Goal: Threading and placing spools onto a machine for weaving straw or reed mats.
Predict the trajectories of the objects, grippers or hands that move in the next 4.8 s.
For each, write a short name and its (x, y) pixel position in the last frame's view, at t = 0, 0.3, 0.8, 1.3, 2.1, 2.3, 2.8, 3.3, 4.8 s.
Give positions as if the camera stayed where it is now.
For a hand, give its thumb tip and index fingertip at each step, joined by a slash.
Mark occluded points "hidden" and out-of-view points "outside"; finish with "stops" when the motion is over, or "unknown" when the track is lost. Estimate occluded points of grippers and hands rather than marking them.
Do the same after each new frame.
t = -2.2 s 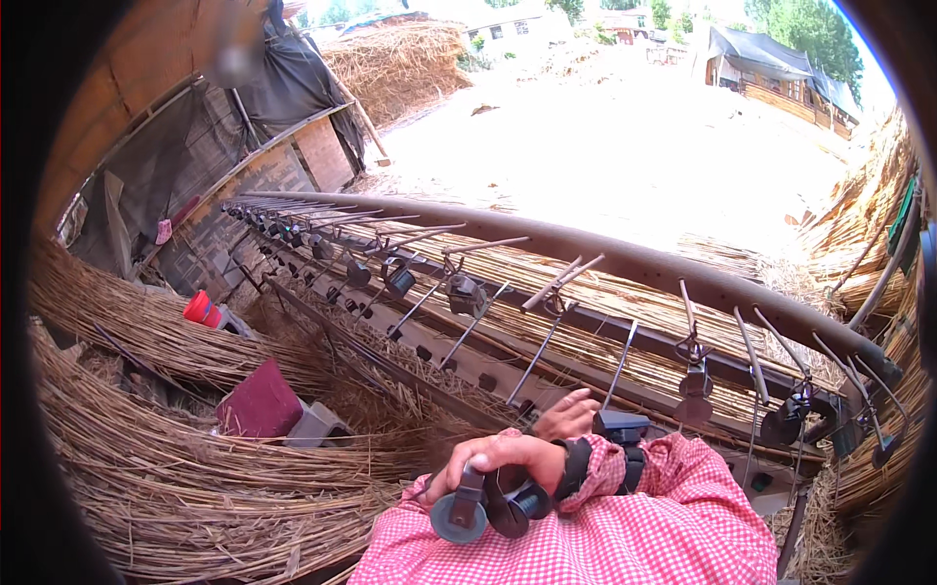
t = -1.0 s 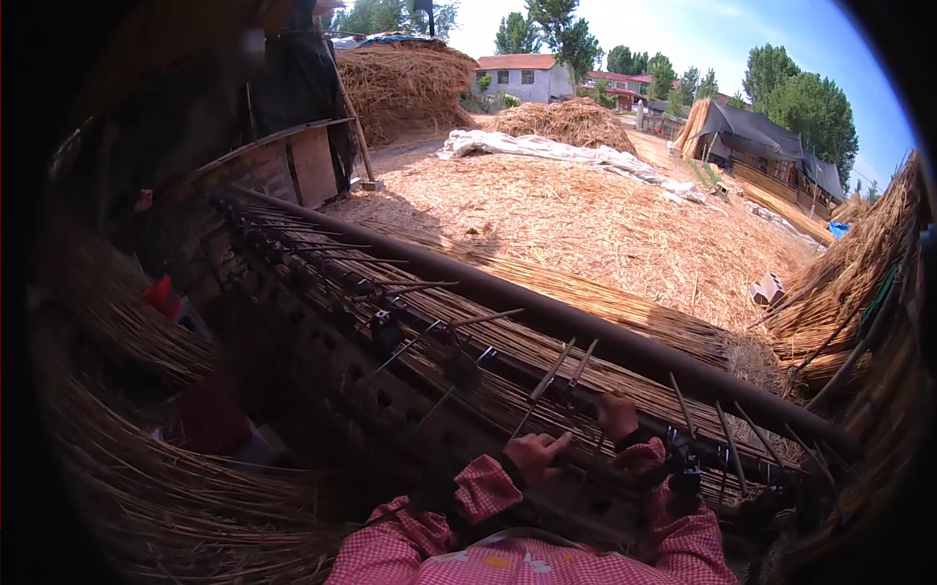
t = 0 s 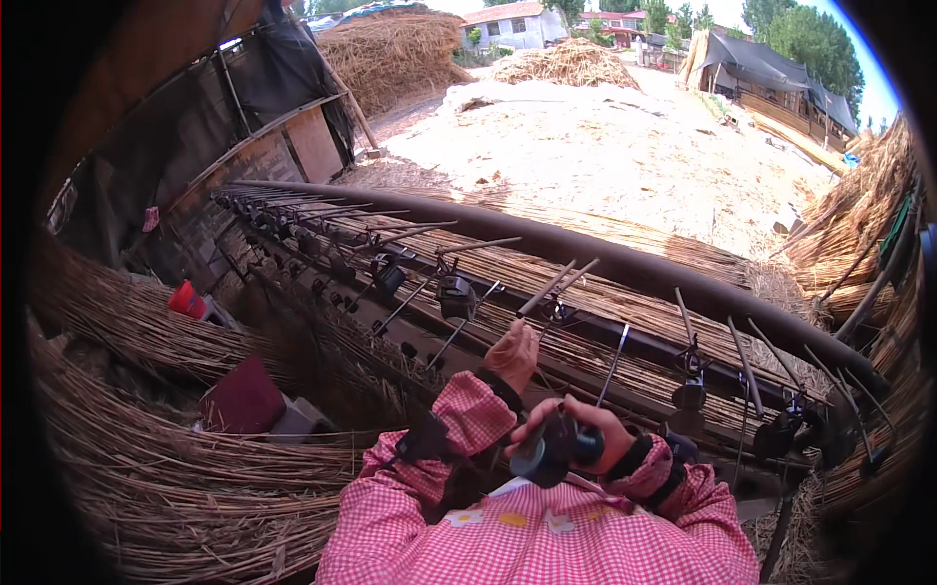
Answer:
dark thread spool in metal bracket: (539, 456) (615, 330) (581, 344) (553, 287) (555, 333) stops
dark thread spool in metal bracket: (690, 401) (690, 401) (690, 401) (690, 401) (702, 392) (710, 384) (671, 513) (665, 391) (593, 515)
dark thread spool in metal bracket: hidden hidden hidden hidden (639, 471) (657, 493) (692, 494) (689, 388) hidden
left hand: (549, 361)/(555, 342) (582, 324)/(592, 309) (592, 369)/(594, 328) (574, 313)/(545, 274) (678, 420)/(697, 375) (680, 361)/(723, 373) (620, 437)/(604, 433) (642, 426)/(638, 419) (553, 525)/(541, 477)
right hand: (585, 395)/(551, 416) (634, 321)/(618, 314) (618, 330)/(602, 349) (626, 359)/(628, 353) (661, 427)/(634, 437) (671, 438)/(643, 453) (678, 461)/(659, 493) (714, 352)/(681, 368) (637, 515)/(578, 478)

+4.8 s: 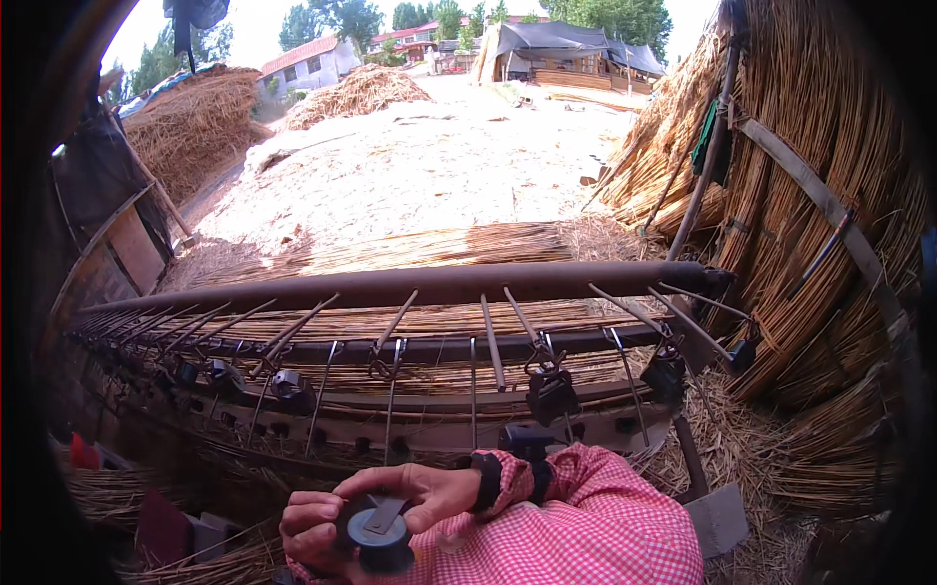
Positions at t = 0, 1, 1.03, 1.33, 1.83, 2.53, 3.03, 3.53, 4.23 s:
dark thread spool in metal bracket: (378, 532) (447, 342) (441, 346) (450, 420) (392, 438) (419, 397) stops
dark thread spool in metal bracket: (550, 395) (550, 395) (550, 395) (550, 395) (550, 395) (550, 395) (620, 437) (591, 582) (521, 354)
dark thread spool in metal bracket: hidden hidden hidden hidden hidden (528, 468) (610, 470) (602, 546) hidden
left hand: (362, 549)/(314, 510) (449, 355)/(429, 320) (457, 363)/(432, 318) (458, 433)/(457, 394) (425, 444)/(376, 397) (518, 471)/(519, 389) (605, 411)/(594, 401) (531, 419)/(519, 395) (543, 363)/(519, 317)
right hand: (427, 522)/(365, 502) (460, 337)/(445, 336) (453, 340)/(439, 342) (487, 355)/(476, 362) (490, 384)/(487, 372) (520, 436)/(513, 458) (613, 412)/(560, 430) (576, 515)/(562, 548) (518, 348)/(501, 345)

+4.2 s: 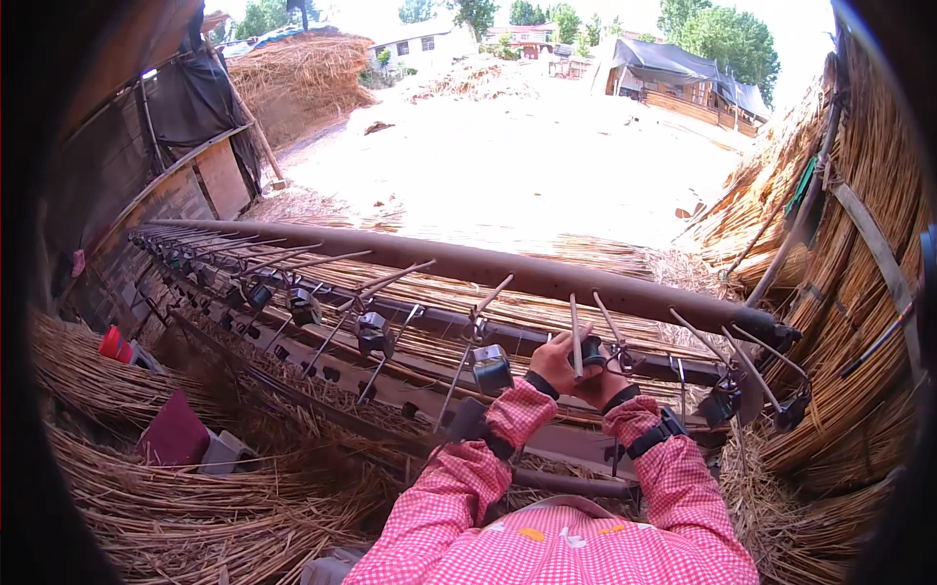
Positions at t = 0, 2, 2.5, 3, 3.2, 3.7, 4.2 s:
dark thread spool in metal bracket: (586, 357) (594, 352) (644, 426) (637, 419) (615, 397) (631, 388) (631, 388)
dark thread spool in metal bracket: (717, 405) (717, 405) (717, 405) (717, 405) (717, 405) (742, 400) (695, 528)
dark thread spool in metal bracket: hidden hidden hidden hidden hidden (670, 491) (709, 506)
left hand: (603, 371)/(591, 322) (598, 369)/(578, 317) (617, 429)/(608, 397) (597, 430)/(573, 387) (565, 430)/(575, 390) (727, 395)/(723, 382) (638, 447)/(634, 439)
right hand: (583, 351)/(567, 345) (593, 349)/(577, 352) (618, 378)/(615, 375) (615, 384)/(614, 384) (595, 402)/(595, 409) (677, 449)/(661, 449) (686, 479)/(675, 506)

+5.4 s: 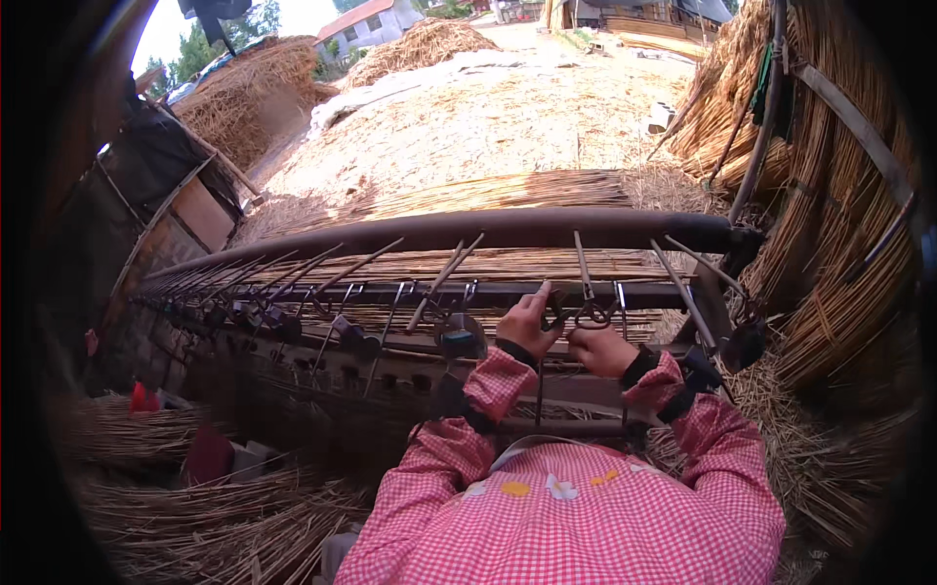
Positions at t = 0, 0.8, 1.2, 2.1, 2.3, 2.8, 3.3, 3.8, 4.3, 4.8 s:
dark thread spool in metal bracket: (550, 309) (541, 530) (602, 508) (586, 310) (588, 368) (588, 403) (593, 356) stops
dark thread spool in metal bracket: (744, 345) (744, 345) (744, 345) (744, 345) (744, 345) (744, 345) (744, 345) (767, 338) (688, 435) (604, 446)
green thread spool in metal bracket: hidden hidden hidden hidden hidden hidden hidden (648, 463) (654, 437) (659, 347)
left hand: (566, 326)/(555, 284) (519, 540)/(519, 539) (570, 320)/(572, 307) (596, 322)/(583, 281) (595, 384)/(603, 344) (607, 403)/(583, 357) (608, 419)/(624, 384) (769, 356)/(760, 318) (668, 458)/(674, 413) (602, 327)/(606, 301)
right hand: (579, 340)/(577, 336) (620, 403)/(567, 396) (611, 514)/(563, 492) (606, 297)/(588, 313) (640, 298)/(629, 297) (614, 332)/(612, 325) (626, 365)/(625, 368) (680, 432)/(652, 436) (715, 400)/(676, 406) (610, 418)/(592, 421)

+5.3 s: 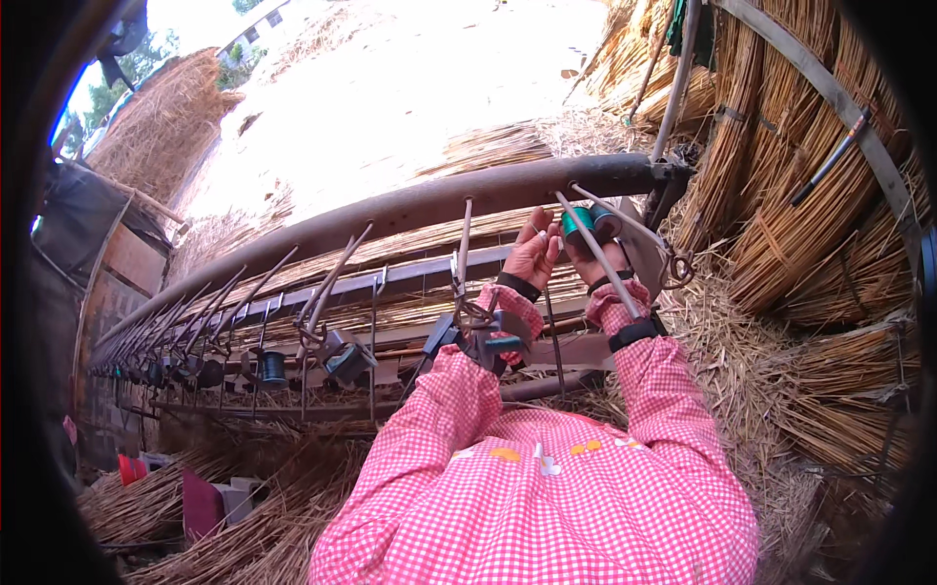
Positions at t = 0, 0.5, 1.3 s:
dark thread spool in metal bracket: (603, 222) (569, 233) (537, 359)
green thread spool in metal bracket: (577, 225) (559, 252) (567, 258)
left hand: (545, 233)/(542, 206) (583, 253)/(558, 219) (568, 369)/(570, 341)
right hand: (609, 221)/(592, 215) (584, 232)/(568, 240) (574, 221)/(572, 215)

